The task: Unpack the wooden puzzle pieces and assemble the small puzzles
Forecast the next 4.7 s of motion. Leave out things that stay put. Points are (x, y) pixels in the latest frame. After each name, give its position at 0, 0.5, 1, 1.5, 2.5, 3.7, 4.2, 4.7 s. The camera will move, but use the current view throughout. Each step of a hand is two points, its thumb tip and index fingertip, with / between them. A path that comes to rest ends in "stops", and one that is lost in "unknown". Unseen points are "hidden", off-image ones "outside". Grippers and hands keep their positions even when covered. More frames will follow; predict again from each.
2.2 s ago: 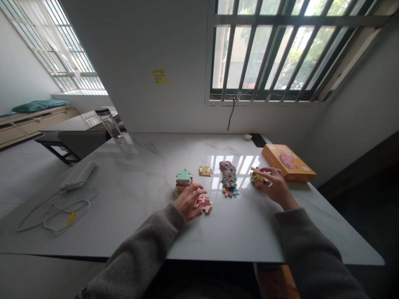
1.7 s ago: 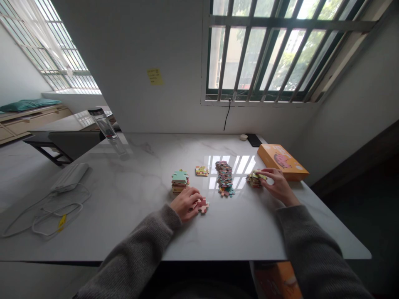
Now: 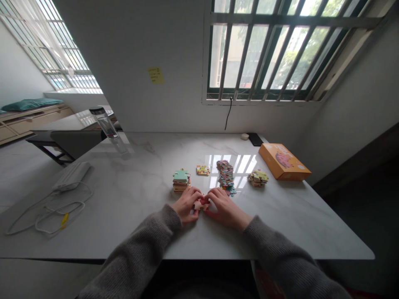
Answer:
pink puzzle piece: (202, 203) (205, 198) (258, 173) (258, 173) (259, 174) hidden hidden hidden
pink puzzle piece: hidden (202, 204) (202, 204) (202, 204) (203, 202) (259, 175) stops
right hand: (207, 209)/(206, 203) (216, 201)/(210, 196) (259, 178)/(258, 174) (261, 178)/(259, 174) (211, 208)/(208, 201) (261, 178)/(263, 175) (216, 204)/(212, 199) (207, 209)/(206, 201)

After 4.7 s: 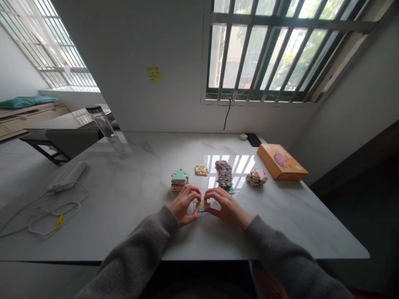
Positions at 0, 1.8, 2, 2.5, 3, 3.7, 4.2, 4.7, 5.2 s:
pale yellow patterned puzzle piece: (201, 203) (179, 175) (178, 175) (180, 175) (179, 175) (179, 175) (179, 175) hidden hidden
mint green puzzle piece: (201, 209) (201, 209) (201, 209) (201, 209) (201, 209) (201, 202) (202, 202) (184, 179) (180, 175)
right hand: (206, 209)/(204, 201) (184, 170)/(181, 169) (184, 170)/(181, 171) (187, 166)/(186, 160) (202, 203)/(201, 196) (207, 208)/(207, 199) (205, 208)/(206, 198) (209, 193)/(205, 181) (206, 194)/(200, 183)

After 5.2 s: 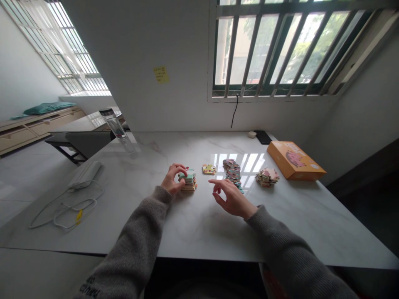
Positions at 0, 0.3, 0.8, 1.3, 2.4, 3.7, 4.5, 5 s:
yellow-green patterned puzzle piece: (209, 168) (209, 168) (209, 168) hidden (212, 192) (186, 170) stops
left hand: (182, 180)/(186, 177) (181, 179)/(185, 176) (174, 173)/(176, 172) (164, 167)/(165, 166) (201, 201)/(207, 201) (180, 175)/(182, 174) (181, 182)/(182, 174) (193, 193)/(196, 189)
right hand: (215, 193)/(208, 183) (215, 194)/(207, 185) (209, 181)/(205, 176) (204, 179)/(203, 175) (215, 200)/(210, 194) (215, 194)/(210, 183) (216, 192)/(215, 190) (213, 196)/(212, 188)

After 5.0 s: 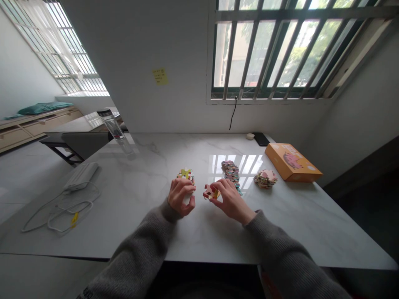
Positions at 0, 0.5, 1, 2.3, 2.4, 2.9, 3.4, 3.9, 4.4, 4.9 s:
pink, red and yellow puzzle piece: (211, 192) (209, 190) (209, 192) (186, 174) (186, 175) (185, 174) (185, 174) (185, 174) hidden hidden
peach and yellow puzzle piece: hidden hidden hidden (210, 193) (210, 193) (211, 192) (208, 190) (210, 192) (196, 182) (186, 172)
left hand: (192, 195)/(195, 191) (200, 191)/(203, 190) (205, 201)/(207, 191) (179, 180)/(183, 176) (179, 181)/(182, 176) (194, 198)/(198, 198) (198, 193)/(203, 192) (204, 201)/(207, 194) (191, 189)/(194, 184) (179, 178)/(182, 175)
right hand: (212, 198)/(211, 190) (211, 195)/(211, 186) (212, 189)/(213, 191) (214, 193)/(210, 189) (216, 193)/(211, 189) (214, 197)/(215, 192) (210, 198)/(213, 191) (213, 188)/(217, 190) (215, 186)/(215, 184) (215, 190)/(214, 181)

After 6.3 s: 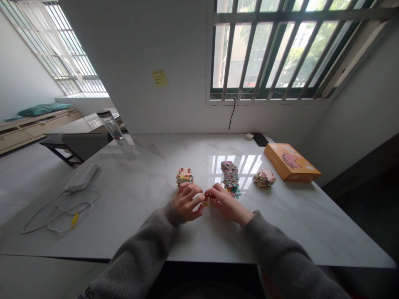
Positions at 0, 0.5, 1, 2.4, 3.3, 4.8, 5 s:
peach and cream puzzle piece: (208, 199) (208, 198) (184, 172) stops
left hand: (200, 203)/(205, 199) (200, 205)/(207, 200) (179, 178)/(182, 174) (177, 169)/(183, 169) (173, 185)/(172, 174) (203, 209)/(211, 209) (210, 206)/(218, 208)
right hand: (213, 200)/(205, 197) (212, 194)/(210, 189) (215, 192)/(212, 181) unknown

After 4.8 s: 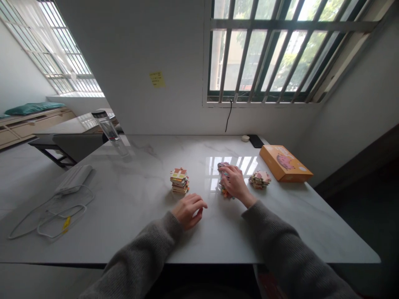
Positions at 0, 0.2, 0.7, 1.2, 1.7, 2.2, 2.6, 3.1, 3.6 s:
bunch of purple patterned puzzle pieces: (223, 167) (224, 167) (224, 167) (225, 162) (210, 169) (202, 195) (204, 189) (204, 194) (207, 194)
left hand: (200, 210)/(208, 211) (207, 207)/(215, 209) (203, 206)/(209, 207) (202, 203)/(207, 205) (204, 192)/(206, 188) (204, 191)/(206, 188) (208, 197)/(202, 183) (206, 202)/(201, 193) (204, 204)/(206, 185)
right hand: (223, 175)/(218, 170) (224, 169)/(225, 162) (220, 171)/(221, 165) (223, 164)/(223, 160) (209, 175)/(209, 165) (203, 206)/(200, 194) (208, 195)/(207, 179) (209, 199)/(201, 184) (207, 198)/(202, 186)

